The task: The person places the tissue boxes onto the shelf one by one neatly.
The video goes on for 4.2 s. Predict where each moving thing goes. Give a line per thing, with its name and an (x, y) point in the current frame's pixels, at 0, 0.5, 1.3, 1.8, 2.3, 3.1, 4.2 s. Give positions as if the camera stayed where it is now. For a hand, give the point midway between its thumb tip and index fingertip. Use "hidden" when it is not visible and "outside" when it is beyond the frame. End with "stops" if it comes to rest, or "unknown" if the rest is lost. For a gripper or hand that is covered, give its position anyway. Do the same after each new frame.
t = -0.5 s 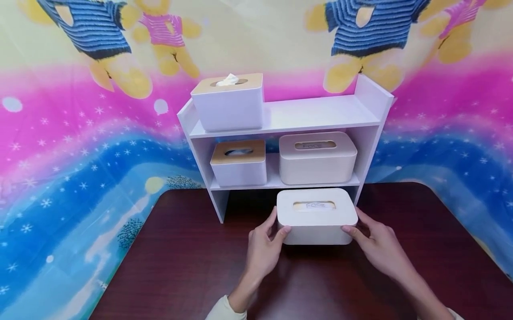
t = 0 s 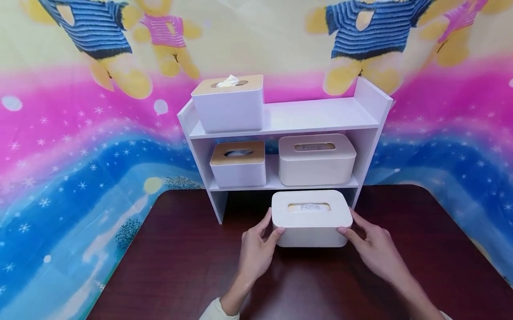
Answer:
white rounded tissue box: (311, 218) (313, 218) (319, 195) (327, 168) (335, 139) (329, 101) (325, 96)
left hand: (280, 217) (282, 216) (280, 192) (279, 161) (285, 128) (290, 96) (288, 88)
right hand: (346, 215) (349, 214) (365, 188) (378, 158) (393, 124) (377, 83) (372, 76)

